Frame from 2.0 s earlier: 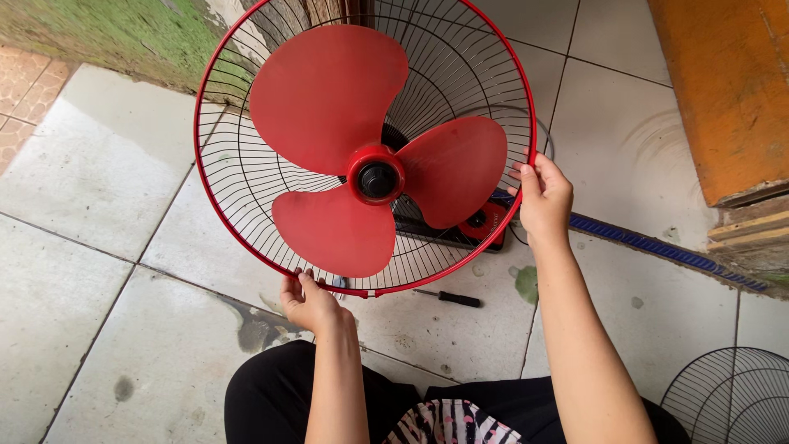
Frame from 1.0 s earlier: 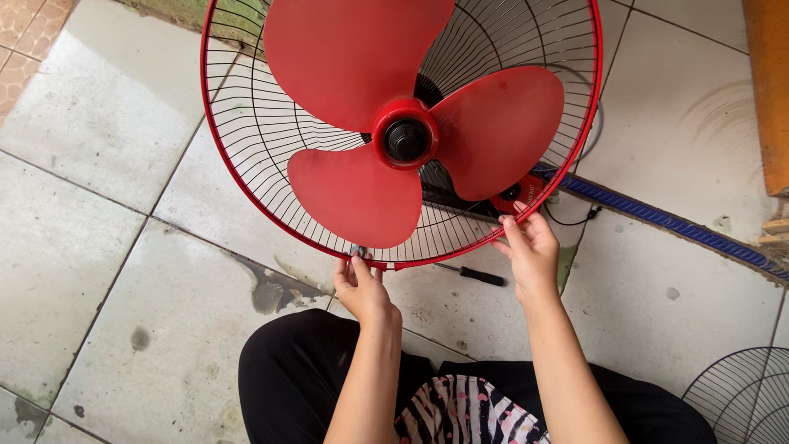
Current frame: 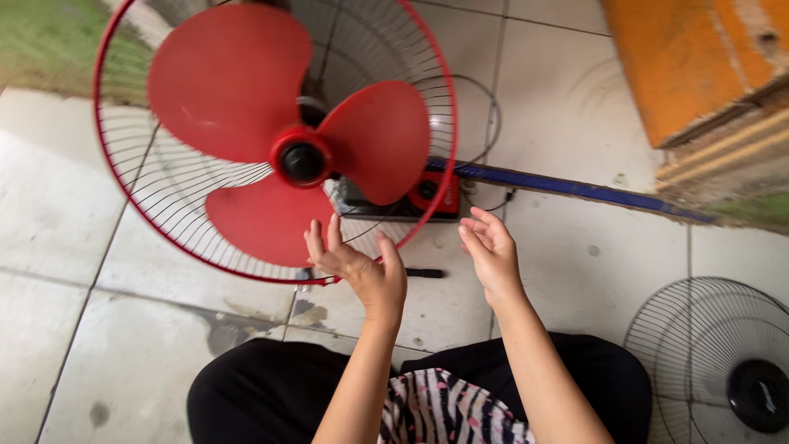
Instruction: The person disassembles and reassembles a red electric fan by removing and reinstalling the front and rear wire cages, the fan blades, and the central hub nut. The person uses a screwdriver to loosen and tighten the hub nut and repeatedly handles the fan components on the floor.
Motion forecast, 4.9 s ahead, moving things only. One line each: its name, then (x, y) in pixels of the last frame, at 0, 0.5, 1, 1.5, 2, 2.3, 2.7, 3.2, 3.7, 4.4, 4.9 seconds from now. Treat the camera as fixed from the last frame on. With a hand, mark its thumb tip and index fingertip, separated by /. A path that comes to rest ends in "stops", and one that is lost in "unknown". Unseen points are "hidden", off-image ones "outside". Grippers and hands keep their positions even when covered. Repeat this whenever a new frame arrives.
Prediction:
black wire front fan grille with logo cap: (752, 388) (752, 388) (752, 388) (757, 365) (753, 371) (783, 365) (748, 308) (616, 201) (394, 119) (270, 169) (284, 170)
left hand: (378, 234)/(334, 216) (672, 228)/(685, 173) (753, 317)/(784, 280) (684, 301)/(670, 255) (703, 301)/(658, 265) (738, 292)/(707, 253) (716, 251)/(681, 202) (528, 184)/(483, 131) (218, 166)/(110, 123) (139, 229)/(102, 228) (162, 224)/(124, 225)
right hand: (463, 228)/(471, 210) (671, 245)/(676, 220) outside outside outside outside outside (691, 243)/(694, 233) (557, 110)/(596, 76) (412, 124)/(449, 76) (413, 132)/(447, 90)

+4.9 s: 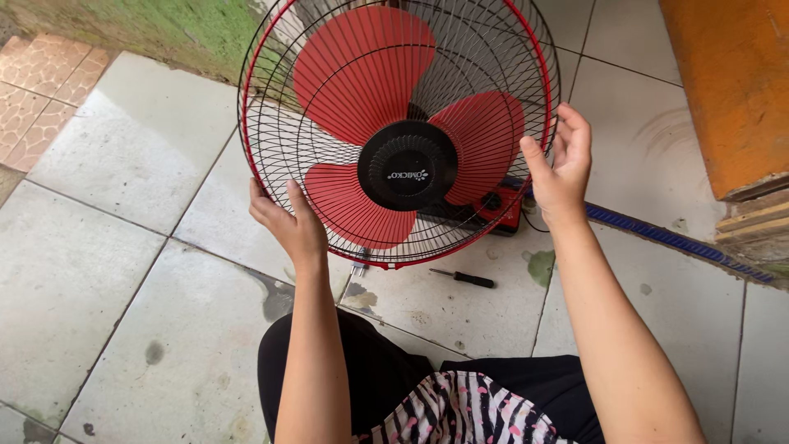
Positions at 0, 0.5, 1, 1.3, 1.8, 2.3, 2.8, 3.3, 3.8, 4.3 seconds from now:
left hand: (288, 183)/(251, 179) (289, 180)/(256, 178) (290, 183)/(255, 181) (268, 160)/(224, 161) outside outside/(322, 5) (286, 31)/(284, 18) (266, 97)/(260, 84) (256, 103)/(252, 103) (276, 145)/(246, 135)
right hand: (523, 139)/(558, 108) (517, 140)/(551, 111) (512, 139)/(555, 106) (514, 146)/(546, 112) (512, 161)/(539, 116) (525, 39)/(517, 39) (532, 31)/(527, 32) (545, 25)/(535, 44) (559, 44)/(545, 66) (564, 73)/(553, 73)

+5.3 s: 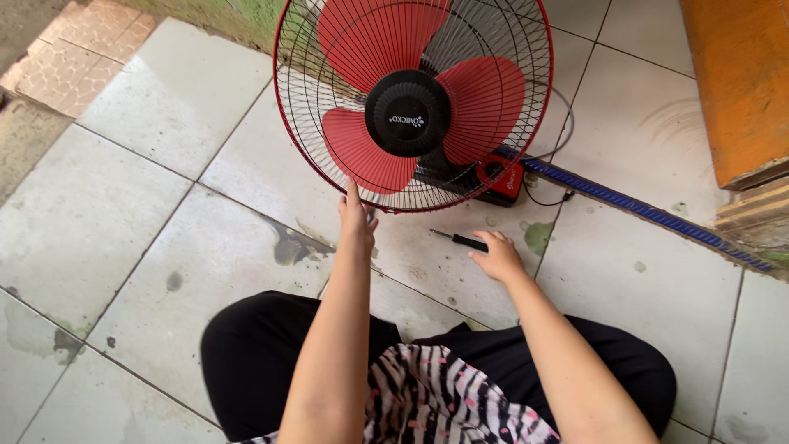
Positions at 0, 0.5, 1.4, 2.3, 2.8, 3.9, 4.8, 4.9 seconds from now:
black-handled screwdriver: (461, 239) (433, 236) (411, 208) stops
left hand: (348, 178)/(344, 194) (346, 204)/(349, 201) (374, 213)/(373, 206) (375, 213)/(378, 208) stops
right hand: (472, 257)/(477, 234) (444, 252)/(446, 239) (425, 223)/(426, 213) (432, 220)/(434, 218) (440, 213)/(437, 223) (441, 217)/(441, 230) (439, 226)/(442, 216) (438, 225)/(441, 215)

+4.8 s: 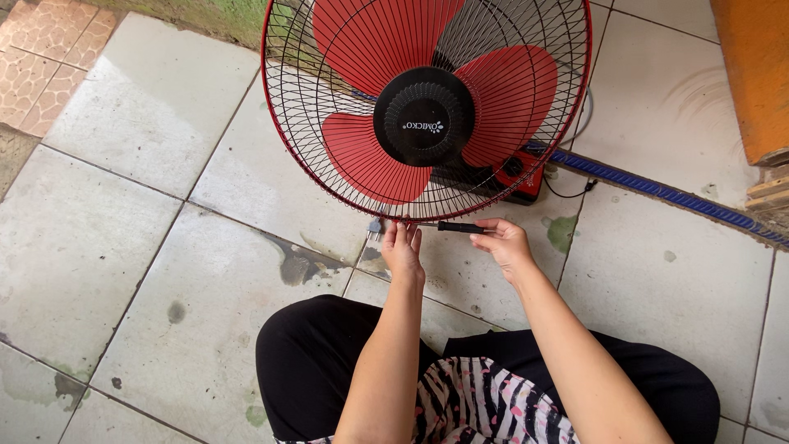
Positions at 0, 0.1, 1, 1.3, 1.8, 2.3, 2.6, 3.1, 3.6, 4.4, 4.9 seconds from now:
black-handled screwdriver: (449, 226) (449, 227) (449, 227) (449, 226) (447, 228) (448, 231) (450, 226) (450, 226) (449, 227) (450, 229) (464, 241)
right hand: (472, 236)/(474, 223) (472, 235)/(473, 223) (475, 228)/(475, 220) (474, 232)/(479, 216) (473, 229)/(474, 228) (475, 227)/(472, 243) (472, 233)/(474, 222) (480, 224)/(487, 213) (472, 227)/(476, 215) (471, 232)/(473, 223) (481, 251)/(484, 240)

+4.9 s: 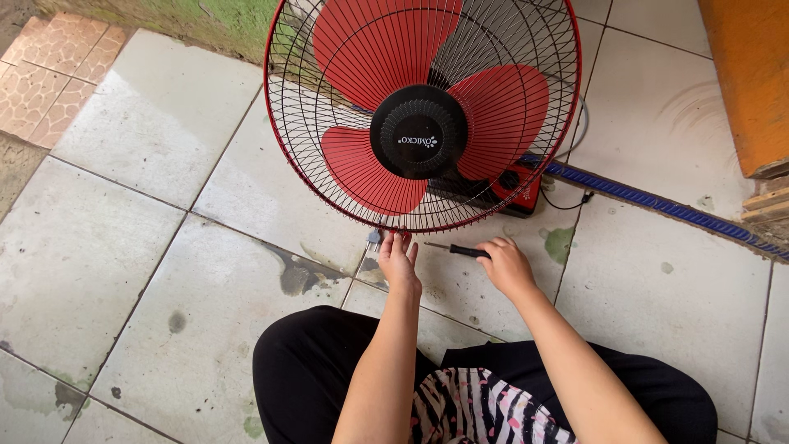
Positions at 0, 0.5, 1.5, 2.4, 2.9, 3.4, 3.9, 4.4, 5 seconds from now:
black wire front fan grille with logo cap: (418, 121) (418, 121) (406, 138) (404, 138) (409, 139) (426, 138) (489, 113) outside outside
black-handled screwdriver: (460, 249) (470, 276) stops
red plastic fan rim ring: (423, 80) (415, 111) stops
left hand: (396, 236)/(397, 230) (362, 232)/(352, 229) (541, 22)/(519, 15) (554, 63)/outside (559, 62)/outside (358, 60)/(304, 33) (305, 108)/(295, 99) (586, 52)/(537, 29) (751, 184)/(699, 169)
right hand: (478, 259)/(480, 248) (492, 260)/(492, 244) (574, 42)/(568, 39) (572, 37)/(557, 40) (588, 54)/(573, 73) (629, 64)/(614, 88) (762, 57)/(736, 84) outside outside

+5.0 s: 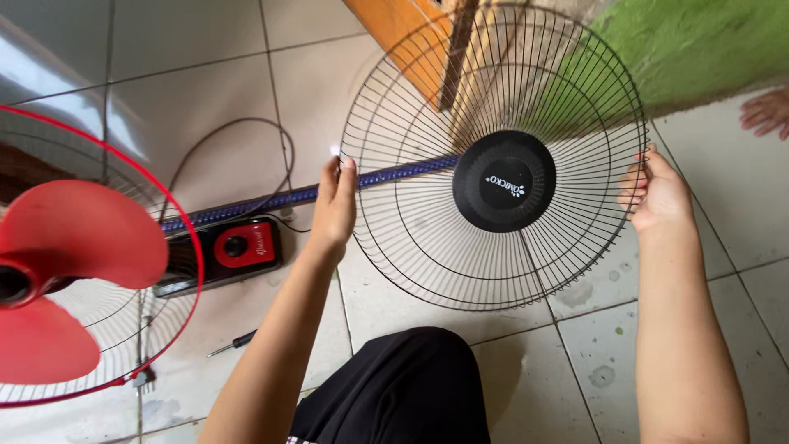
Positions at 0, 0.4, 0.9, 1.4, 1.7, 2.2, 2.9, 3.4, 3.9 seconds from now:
black wire front fan grille with logo cap: (502, 174) (531, 230) (565, 262) (562, 267) (562, 267) (531, 263) stops
red plastic fan rim ring: (62, 255) (62, 255) (62, 255) (62, 255) (62, 255) (62, 255) (62, 255) (62, 255) (83, 242)
left hand: (346, 163)/(337, 157) (425, 214)/(407, 221) (472, 237)/(449, 246) (472, 252)/(451, 254) (467, 253)/(445, 245) (417, 279)/(412, 273) (104, 334)/(89, 299) outside outside
right hand: (651, 147)/(645, 163) (642, 213)/(635, 218) (661, 254)/(661, 262) (660, 263)/(658, 271) (657, 261)/(664, 264) (554, 246)/(561, 237) (268, 224)/(262, 210) (50, 146)/(18, 109) outside

